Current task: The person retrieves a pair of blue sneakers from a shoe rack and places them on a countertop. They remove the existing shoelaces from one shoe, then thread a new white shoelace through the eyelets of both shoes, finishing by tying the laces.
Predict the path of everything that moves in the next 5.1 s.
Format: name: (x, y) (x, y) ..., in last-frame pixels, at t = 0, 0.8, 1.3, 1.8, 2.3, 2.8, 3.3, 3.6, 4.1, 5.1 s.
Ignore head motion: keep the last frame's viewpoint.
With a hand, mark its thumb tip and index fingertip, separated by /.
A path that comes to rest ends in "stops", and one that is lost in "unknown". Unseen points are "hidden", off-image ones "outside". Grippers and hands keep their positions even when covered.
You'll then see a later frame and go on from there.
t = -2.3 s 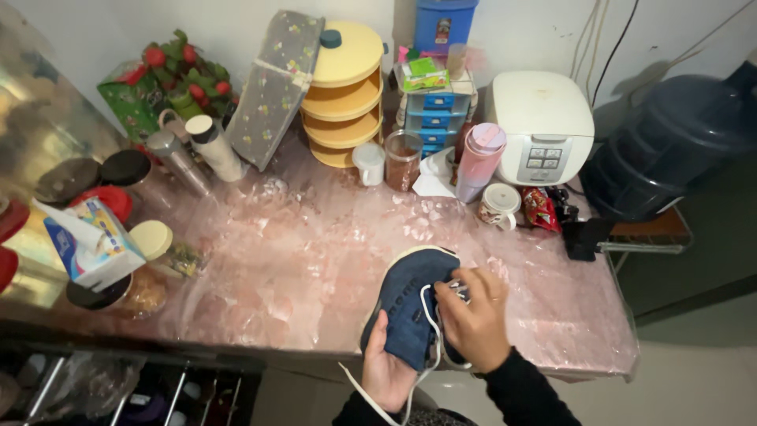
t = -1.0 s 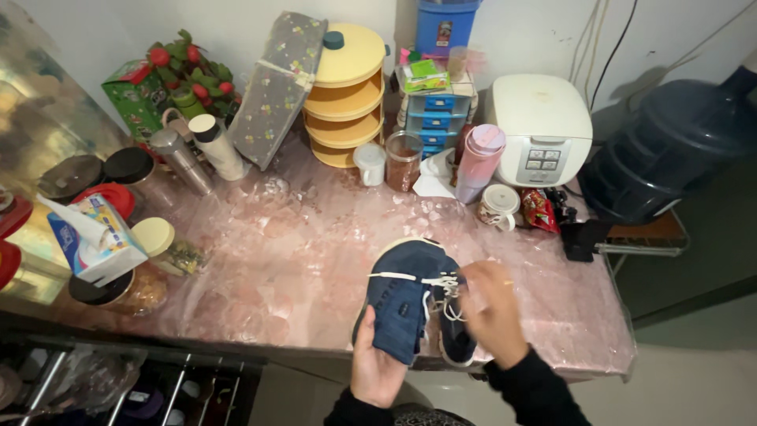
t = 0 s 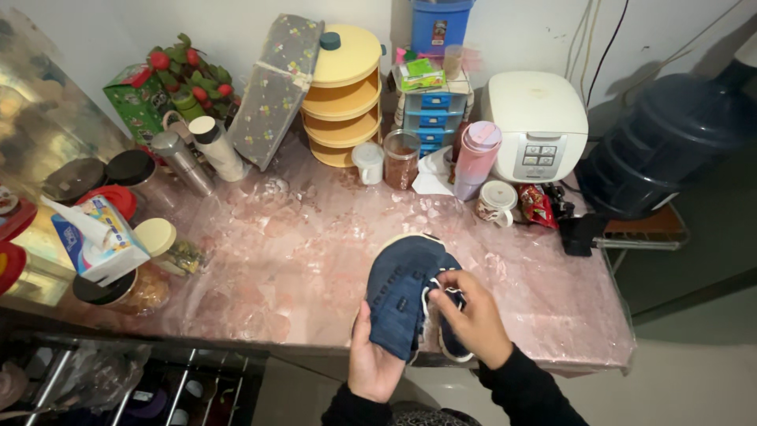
navy blue sneaker: (402, 295) (377, 305) (375, 312) (359, 302) (343, 280) (334, 299) (334, 299) (334, 299) (334, 299) (344, 276)
white shoelace: (431, 291) (561, 237) (617, 264) (691, 300) (438, 371) (327, 338) (342, 311) (362, 270) (347, 264) (386, 280)
left hand: (364, 303)/(393, 284) (364, 309)/(383, 294) (348, 315)/(364, 304) (333, 306)/(347, 298) (335, 281)/(345, 281) (305, 333)/(299, 326) (403, 345)/(390, 329) (355, 357)/(363, 352) (368, 299)/(374, 309) (359, 301)/(349, 282)
right hand: (443, 292)/(447, 283) (679, 230)/(662, 242) unknown

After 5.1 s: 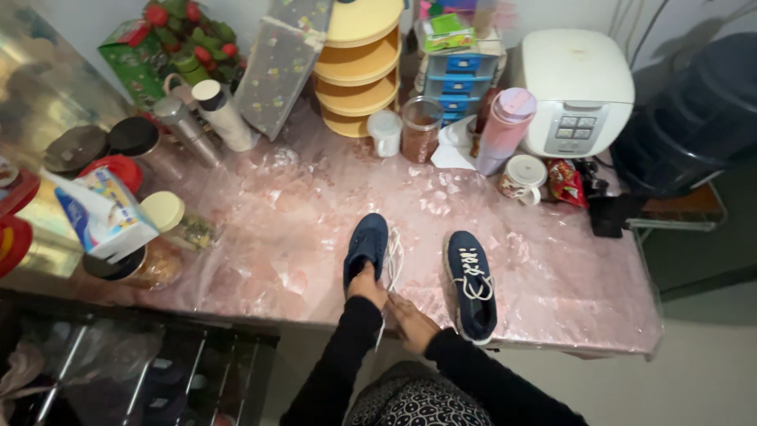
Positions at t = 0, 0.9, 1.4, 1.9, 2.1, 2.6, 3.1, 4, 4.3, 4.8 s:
navy blue sneaker: (365, 253) (379, 263) stops
navy blue sneaker: (471, 285) (500, 252) (488, 248) (493, 250) (496, 254) (489, 270) (493, 267) (469, 255) (471, 262) (461, 271)
white shoelace: (472, 275) (500, 256) (485, 256) (499, 270) (506, 268) (507, 288) (505, 285) (472, 271) (484, 275) (478, 288)
left hand: (379, 277)/(368, 257) (504, 312)/(505, 290) (456, 285)/(485, 274) (461, 287)/(484, 274) (472, 299)/(490, 289) (471, 297)/(489, 297) (458, 286)/(484, 284) (438, 274)/(460, 268) (442, 279)/(461, 274) (435, 287)/(451, 285)
right hand: (397, 329)/(385, 298) (502, 308)/(521, 285) (483, 319)/(512, 284) (512, 328)/(518, 311) (490, 325)/(510, 306) (525, 307)/(513, 312) (519, 326)/(519, 309) (536, 310)/(534, 297) (491, 311)/(497, 307) (482, 333)/(489, 330)

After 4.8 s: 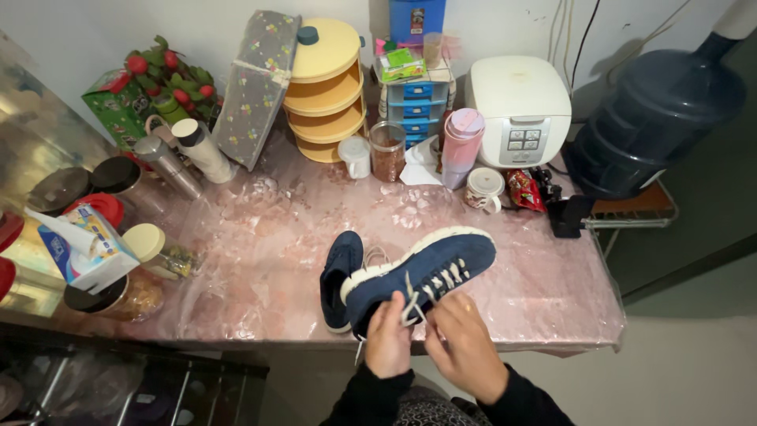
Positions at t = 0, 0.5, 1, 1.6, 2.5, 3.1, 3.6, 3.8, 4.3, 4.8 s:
navy blue sneaker: (418, 278) (426, 264) (427, 256) (439, 270) (430, 280) (432, 279) (422, 271) (420, 271) (438, 274) (426, 277)
white shoelace: (429, 291) (418, 275) (421, 267) (441, 274) (430, 279) (419, 280) (420, 273) (423, 272) (427, 282) (425, 274)
left hand: (393, 295)/(408, 292) (380, 281)/(399, 271) (375, 274)/(398, 263) (402, 291)/(422, 292) (400, 297)/(416, 294) (398, 297)/(412, 294) (399, 290)/(410, 283) (402, 289)/(412, 281) (416, 291)/(424, 286) (413, 284)/(420, 277)
right hand: (429, 329)/(434, 326) (461, 367)/(466, 368) (438, 321)/(437, 307) (442, 291)/(440, 295) (435, 295)/(436, 299) (428, 313)/(429, 301) (426, 292)/(432, 291) (426, 288)/(429, 289) (429, 291)/(428, 282) (430, 282)/(431, 279)

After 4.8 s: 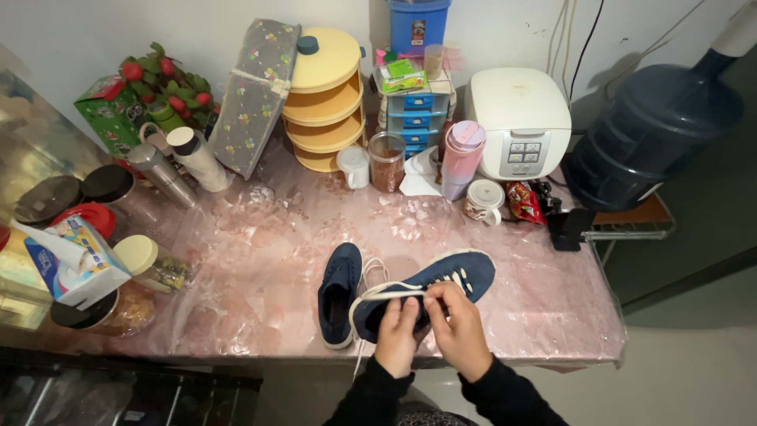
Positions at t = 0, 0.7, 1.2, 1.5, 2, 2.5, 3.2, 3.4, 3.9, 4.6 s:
navy blue sneaker: (423, 292) (424, 289) (426, 295) (430, 296) (424, 295) (416, 285) (410, 278) (420, 293) (412, 293) (424, 280)
white shoelace: (423, 291) (424, 299) (424, 296) (424, 302) (419, 299) (435, 296) (426, 289) (418, 310) (446, 293) (451, 287)
left hand: (411, 300)/(417, 292) (416, 309)/(422, 305) (422, 309)/(423, 304) (425, 338)/(422, 304) (431, 343)/(419, 304) (417, 321)/(411, 290) (398, 307)/(398, 286) (411, 324)/(412, 307) (407, 314)/(410, 290) (416, 305)/(417, 293)
right hand: (429, 299)/(430, 296) (431, 311)/(433, 301) (433, 304)/(435, 303) (440, 307)/(440, 302) (427, 309)/(433, 305) (445, 311)/(439, 296) (454, 301)/(459, 286) (437, 317)/(427, 301) (490, 272)/(484, 271) (486, 286)/(484, 283)

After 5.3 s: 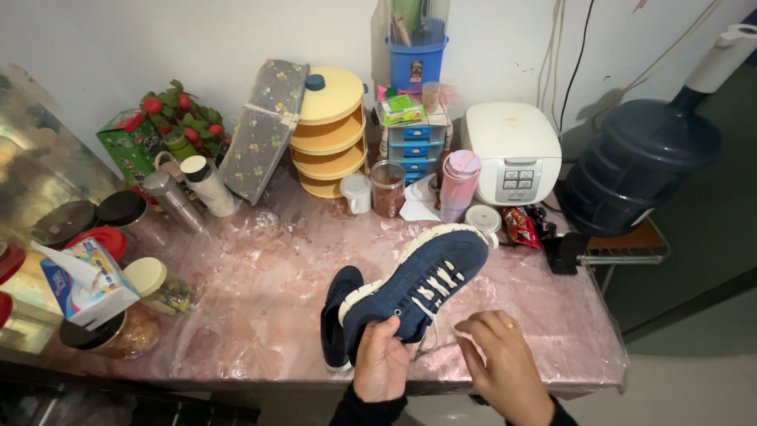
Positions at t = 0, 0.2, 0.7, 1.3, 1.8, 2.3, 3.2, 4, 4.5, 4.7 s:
navy blue sneaker: (414, 289) (414, 287) (411, 298) (409, 305) (424, 298) (391, 312) (366, 320) (380, 289) stops
white shoelace: (434, 292) (438, 292) (440, 300) (450, 304) (438, 298) (422, 303) (407, 317) (412, 285) (400, 299) (413, 285)
left hand: (392, 319)/(404, 300) (395, 320)/(404, 301) (403, 328)/(405, 318) (407, 336)/(406, 323) (391, 309)/(406, 300) (371, 329)/(386, 316) (398, 344)/(399, 342) (394, 317)/(390, 314) (385, 317)/(385, 302) (382, 313)/(382, 304)
right hand: (461, 341)/(459, 330) (441, 332)/(445, 318) (459, 309)/(466, 293) (513, 279)/(514, 278) (451, 330)/(436, 319) (467, 300)/(450, 288) (408, 318)/(407, 309) (429, 286)/(428, 279) (417, 296)/(407, 284) (446, 276)/(444, 273)

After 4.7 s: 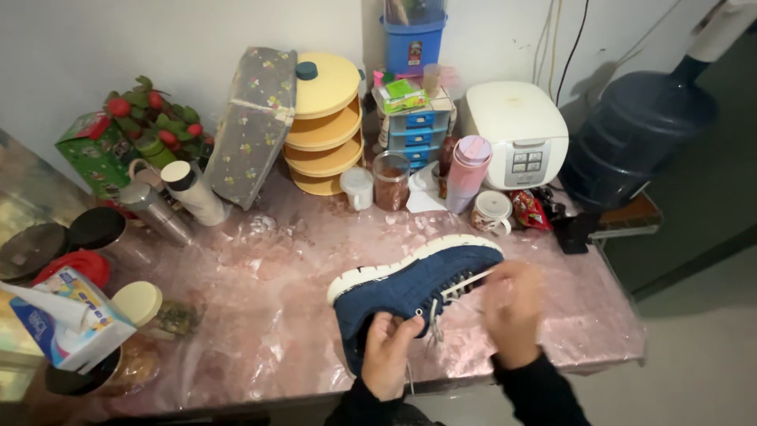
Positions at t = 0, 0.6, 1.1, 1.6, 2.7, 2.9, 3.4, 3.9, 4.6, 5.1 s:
navy blue sneaker: (412, 289) (416, 292) (425, 271) (434, 278) (419, 275) (427, 275) (426, 275) (408, 273) (416, 277) (417, 275)
white shoelace: (457, 289) (460, 298) (457, 274) (474, 277) (463, 271) (461, 276) (464, 274) (448, 265) (457, 271) (458, 270)
left hand: (418, 316)/(415, 305) (419, 321)/(418, 313) (403, 299)/(411, 281) (427, 311)/(431, 289) (418, 312)/(420, 297) (408, 309)/(419, 288) (417, 311)/(428, 298) (408, 306)/(408, 294) (415, 308)/(417, 297) (414, 308)/(423, 297)
right hand: (494, 277)/(494, 276) (502, 283)/(501, 284) (508, 315)/(510, 296) (466, 300)/(473, 298) (456, 297)/(463, 296) (458, 300)/(468, 299) (464, 302)/(469, 301) (477, 288)/(477, 285) (474, 301)/(470, 300) (472, 301)/(467, 305)

